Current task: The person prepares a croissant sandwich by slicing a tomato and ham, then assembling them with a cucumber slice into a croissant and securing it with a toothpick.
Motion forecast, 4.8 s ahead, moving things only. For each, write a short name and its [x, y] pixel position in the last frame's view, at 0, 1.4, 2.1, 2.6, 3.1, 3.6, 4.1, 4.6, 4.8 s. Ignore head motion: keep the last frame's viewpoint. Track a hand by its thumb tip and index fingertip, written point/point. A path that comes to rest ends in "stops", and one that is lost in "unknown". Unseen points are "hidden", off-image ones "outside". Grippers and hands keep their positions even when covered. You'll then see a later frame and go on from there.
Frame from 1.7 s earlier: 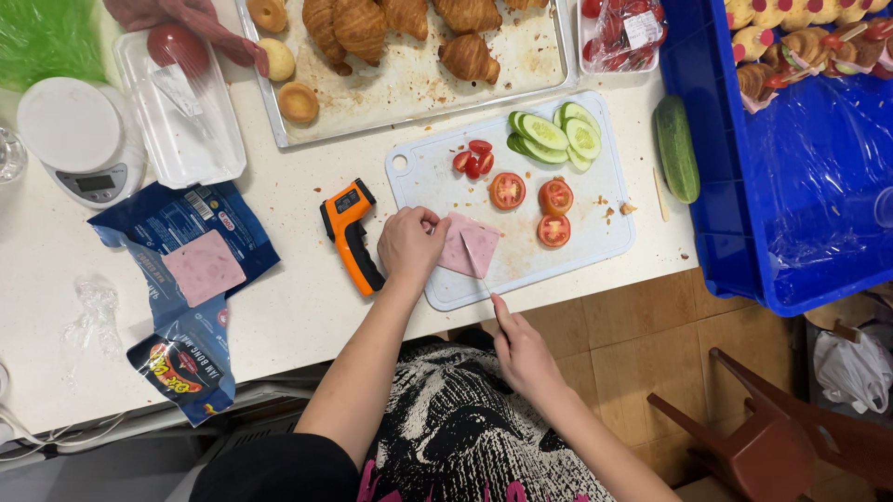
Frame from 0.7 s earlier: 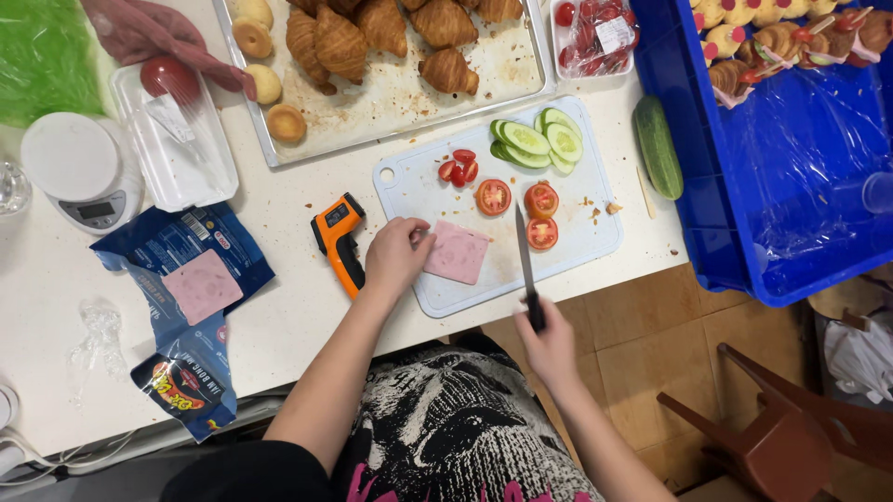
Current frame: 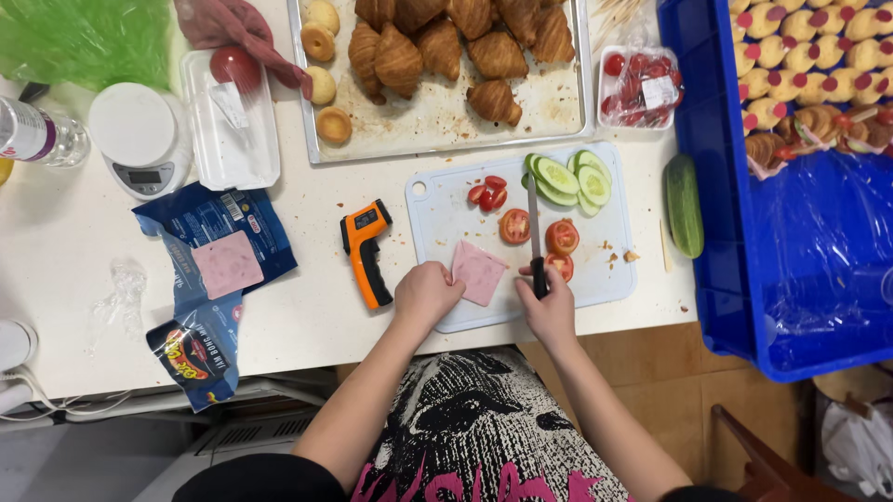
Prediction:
black-handled knife: [536, 244] [507, 238] [478, 290] [473, 286] [469, 286] [470, 313] [528, 336] [567, 275] [580, 257]
left hand: [458, 285]/[446, 289] [478, 287]/[453, 275] [461, 282]/[463, 265] [459, 281]/[462, 265] [463, 278]/[461, 268] [462, 280]/[460, 266] [429, 258]/[455, 247] [469, 378]/[554, 362] [520, 377]/[561, 327]
right hand: [519, 281]/[526, 271] [514, 274]/[506, 275] [471, 330]/[487, 299] [469, 329]/[484, 297] [463, 322]/[476, 294] [464, 352]/[475, 326] [518, 384]/[532, 354] [564, 320]/[566, 287] [580, 300]/[578, 268]

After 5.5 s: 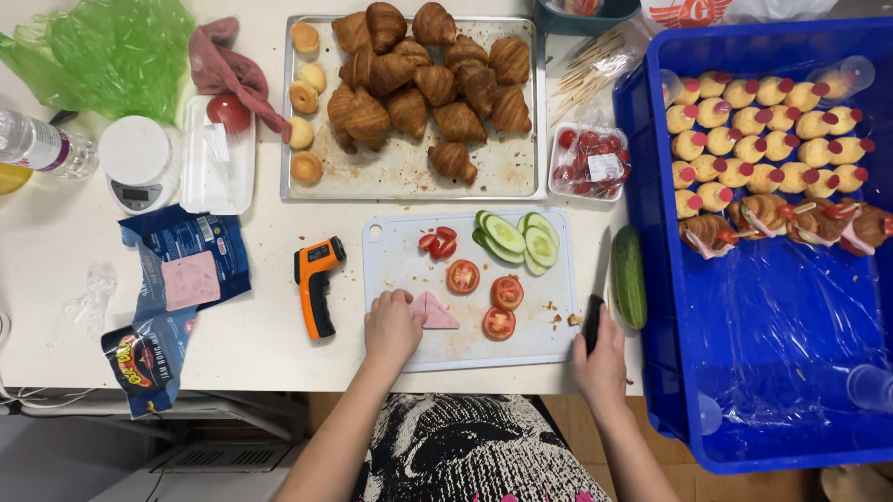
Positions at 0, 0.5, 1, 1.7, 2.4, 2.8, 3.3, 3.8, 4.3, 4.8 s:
black-handled knife: [600, 293] [595, 264] stops
pink ham slice pieces: [430, 314] [426, 306] [391, 271] [385, 242] [391, 243] [386, 238] [378, 242] stops
small ham triangle: [440, 315] [440, 315] [429, 309] [387, 277] hidden hidden hidden hidden hidden hidden
left hand: [423, 317]/[409, 302] [412, 307]/[402, 287] [396, 272]/[392, 265] [378, 241]/[385, 225] [378, 252]/[384, 233] [375, 242]/[372, 241] [382, 262]/[382, 249] [428, 303]/[423, 287] [449, 280]/[443, 268] [474, 297]/[470, 276]
right hand: [579, 335]/[605, 305] [471, 329]/[471, 307] [434, 321]/[442, 301] [393, 285]/[391, 276] [452, 306]/[455, 289] [517, 340]/[521, 327] [521, 308]/[522, 296] [504, 292]/[519, 279] [491, 302]/[505, 277] [491, 298]/[480, 298]

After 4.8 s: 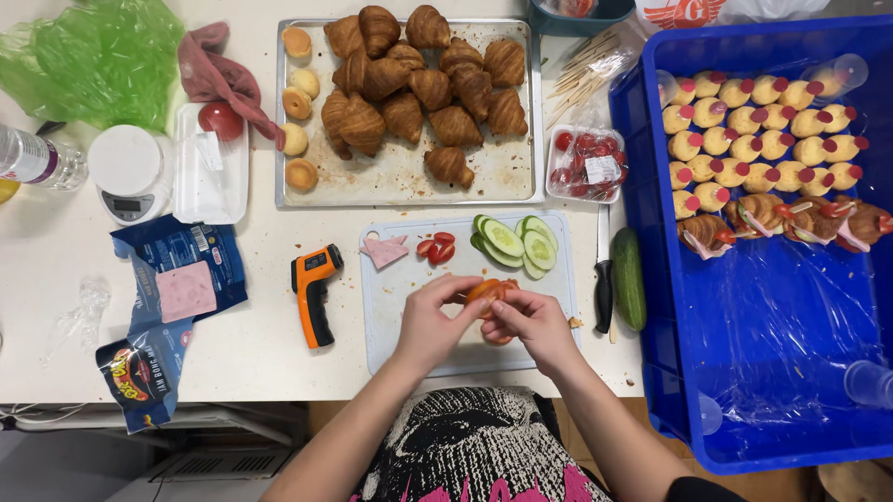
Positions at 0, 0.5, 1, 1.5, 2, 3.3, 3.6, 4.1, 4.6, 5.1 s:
round tomato slice: [484, 293] [490, 303] [486, 314] [492, 320] [491, 313] [489, 307] [483, 305] [483, 308] [490, 304] [532, 314]
left hand: [482, 304]/[477, 282] [478, 314]/[478, 288] [459, 294]/[481, 307] [478, 316]/[490, 315] [474, 307]/[487, 309] [480, 312]/[489, 297] [488, 319]/[486, 295] [489, 323]/[487, 299] [485, 325]/[482, 304] [486, 268]/[486, 249]
right hand: [498, 304]/[487, 304] [500, 307]/[490, 287] [502, 312]/[489, 299] [508, 319]/[493, 307] [505, 312]/[495, 301] [501, 313]/[488, 304] [502, 309]/[484, 306] [500, 310]/[488, 302] [504, 306]/[489, 299] [544, 316]/[536, 305]

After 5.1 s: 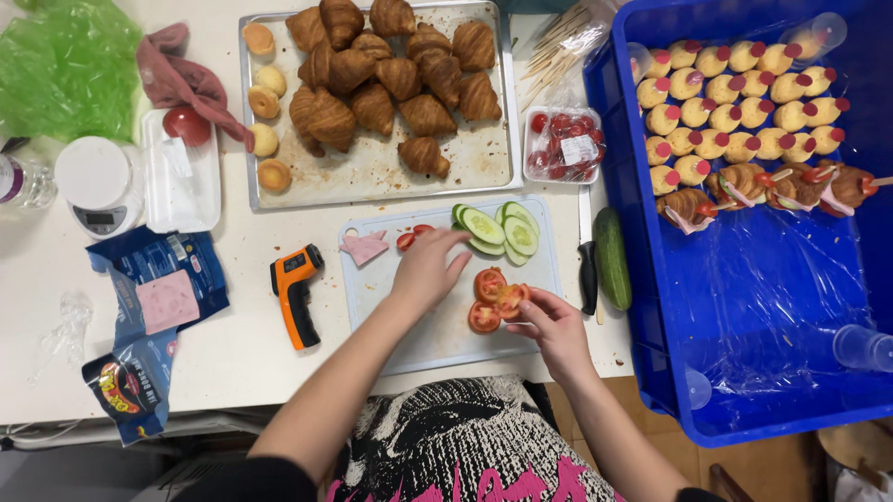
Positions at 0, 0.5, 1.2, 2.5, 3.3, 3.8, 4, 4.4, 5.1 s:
small ham triangle: hidden hidden hidden [387, 301] [433, 293] [462, 303] [471, 304] [474, 300] [475, 297]
round tomato slice: [512, 301] [522, 306] [499, 296] [478, 303] [489, 292] hidden hidden hidden hidden
oval cucumber slice: [483, 226] [484, 244] [480, 305] [489, 307] [474, 307] [474, 297] stops
left hand: [464, 259]/[463, 239] [470, 249]/[477, 238] [472, 309]/[471, 289] [406, 297]/[397, 280] [431, 302]/[422, 297] [451, 312]/[446, 313] [458, 307]/[462, 305] [460, 302]/[451, 307] [456, 293]/[450, 291]
right hand: [525, 303]/[517, 291] [535, 308]/[527, 298] [502, 305]/[490, 293] [497, 304]/[490, 296] [484, 307]/[477, 299] [483, 304]/[476, 296] stops

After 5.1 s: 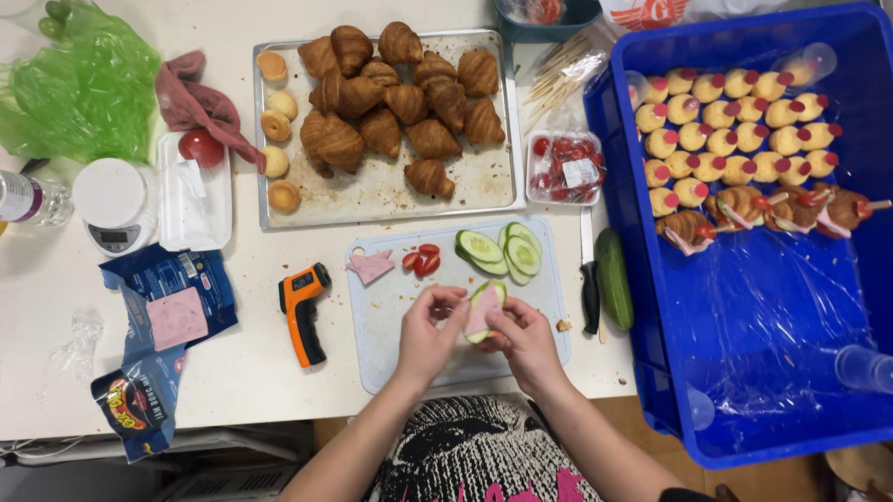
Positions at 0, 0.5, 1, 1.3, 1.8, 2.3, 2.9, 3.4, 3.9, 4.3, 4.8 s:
small ham triangle: [483, 311] [495, 295] [488, 294] [484, 318] [500, 339] [501, 318] [502, 297] [526, 292] [523, 328] [524, 332] [515, 323]
round tomato slice: hidden hidden hidden hidden hidden hidden hidden [503, 299] [500, 333] [503, 332] [493, 326]
oval cucumber slice: [484, 311] [495, 295] [487, 296] [484, 318] [500, 339] [500, 320] [502, 298] [526, 292] [523, 330] [524, 332] [515, 325]
small golden croissant: [428, 179] [422, 184] [427, 265] [442, 310] [456, 347] [413, 227] [394, 195] stops
plump golden croissant: [433, 139] [433, 139] [433, 139] [433, 139] [433, 139] [433, 139] [427, 144] [463, 238] [474, 317] [474, 331] [471, 329]
left hand: [464, 307]/[458, 305] [444, 192]/[403, 167] [434, 296]/[435, 243] [453, 342]/[460, 284] [465, 372]/[476, 318] [423, 248]/[411, 200] [457, 153]/[411, 126] [473, 275]/[470, 215] [487, 349]/[489, 288] [477, 356]/[484, 295] [479, 355]/[484, 293]
right hand: [492, 313]/[485, 304] [504, 298]/[498, 292] [503, 296]/[486, 278] [500, 318]/[486, 306] [512, 342]/[494, 322] [510, 321]/[494, 310] [511, 295]/[499, 292] [541, 294]/[523, 276] [535, 333]/[514, 313] stops

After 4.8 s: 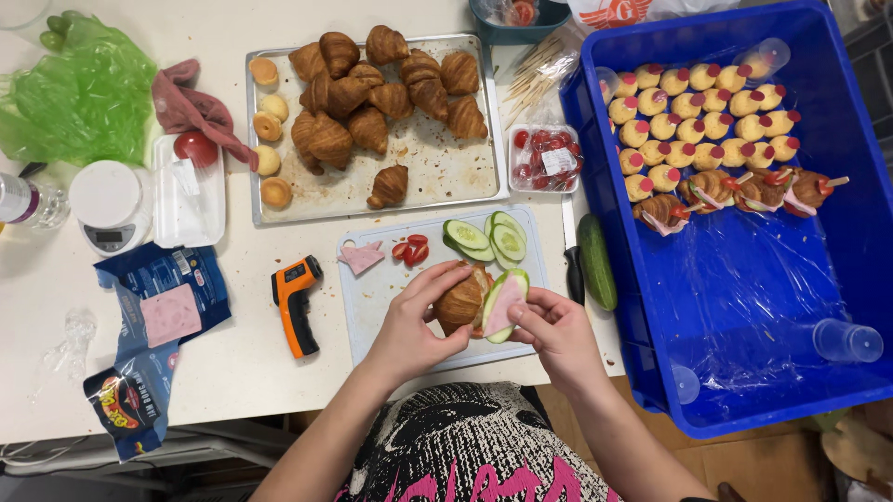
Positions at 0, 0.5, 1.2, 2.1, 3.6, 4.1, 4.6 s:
small ham triangle: [504, 304] [492, 311] [491, 313] hidden [447, 322] [435, 337] [404, 343]
round tomato slice: [483, 307] hidden hidden [496, 303] [454, 330] [433, 346] [388, 351]
oval cucumber slice: [504, 305] [497, 310] [489, 304] [486, 295] [448, 317] [433, 331] [415, 323]
plump golden croissant: [459, 298] [462, 304] [467, 306] [463, 304] [432, 301] [422, 314] [379, 312]
left hand: [468, 328]/[471, 268] [471, 333]/[473, 274] [475, 332]/[475, 280] [474, 336]/[471, 274] [439, 350]/[430, 266] [433, 381]/[414, 276] [405, 352]/[378, 299]
right hand: [517, 310]/[508, 297] [504, 312]/[500, 298] [494, 305]/[491, 288] [490, 327]/[489, 289] [463, 337]/[477, 273] [450, 352]/[451, 293] [444, 343]/[442, 341]

